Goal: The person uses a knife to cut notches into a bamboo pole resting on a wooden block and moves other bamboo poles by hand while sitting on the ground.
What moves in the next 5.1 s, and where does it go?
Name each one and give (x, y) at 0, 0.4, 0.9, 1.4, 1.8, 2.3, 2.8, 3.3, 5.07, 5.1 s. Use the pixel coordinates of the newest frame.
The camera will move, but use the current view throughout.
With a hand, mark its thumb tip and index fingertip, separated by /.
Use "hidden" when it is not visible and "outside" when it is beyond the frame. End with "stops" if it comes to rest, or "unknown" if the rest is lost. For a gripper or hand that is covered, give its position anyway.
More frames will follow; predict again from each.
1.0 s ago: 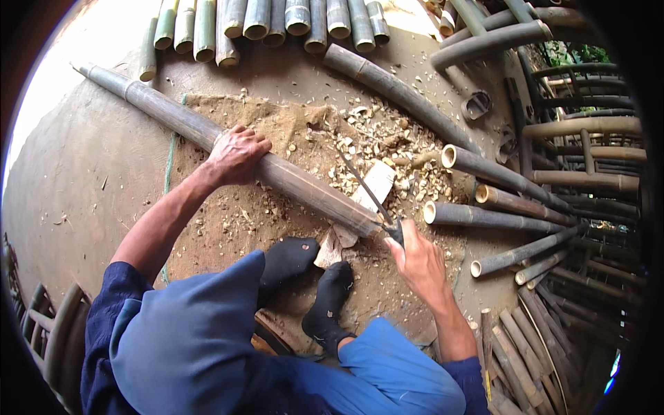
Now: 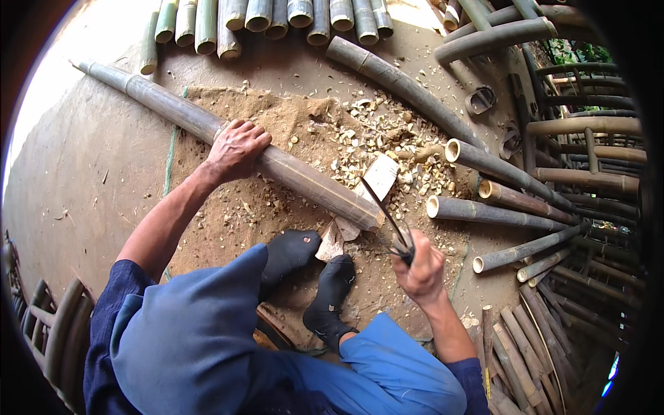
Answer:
long knife with black handle: (390, 221) (386, 211) (380, 205) (378, 204) (383, 207) (387, 189) (383, 195) (385, 191) (383, 203) (381, 200)
left hand: (255, 156)/(262, 143) (256, 157)/(261, 144) (259, 156)/(266, 140) (260, 152)/(265, 137) (261, 155)/(267, 138) (256, 156)/(262, 139) (257, 157)/(266, 139) (252, 160)/(262, 144) (244, 174)/(256, 157) (245, 174)/(257, 156)

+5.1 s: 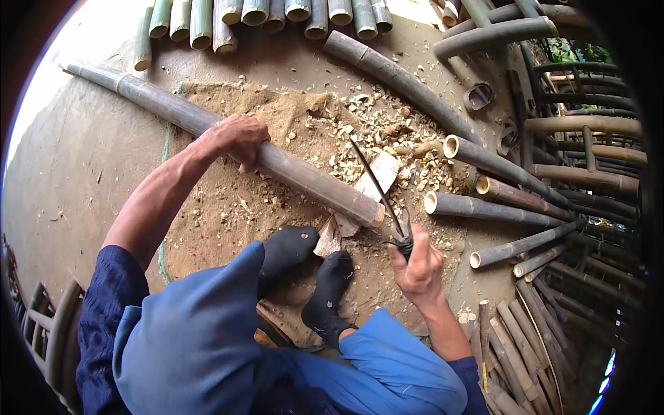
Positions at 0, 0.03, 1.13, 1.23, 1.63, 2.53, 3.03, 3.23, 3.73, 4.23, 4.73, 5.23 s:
long gray bamboo pole: (223, 134) (225, 134) (224, 138) (222, 138) (222, 139) (225, 135) (226, 135) (228, 136) (226, 137) (226, 137) (221, 151) (222, 144)
long knife with black handle: (384, 200) (382, 197) (392, 191) (395, 190) (388, 185) (389, 198) (379, 205) (386, 200) (386, 198) (386, 201) (392, 198) (382, 207)
left hand: (242, 170)/(254, 152) (244, 170)/(255, 152) (248, 163)/(256, 149) (249, 160)/(257, 147) (252, 159)/(258, 143) (254, 155)/(265, 136) (257, 152)/(267, 134) (252, 168)/(262, 141) (258, 159)/(262, 139) (256, 151)/(264, 134) (242, 163)/(256, 145) (247, 156)/(261, 138)

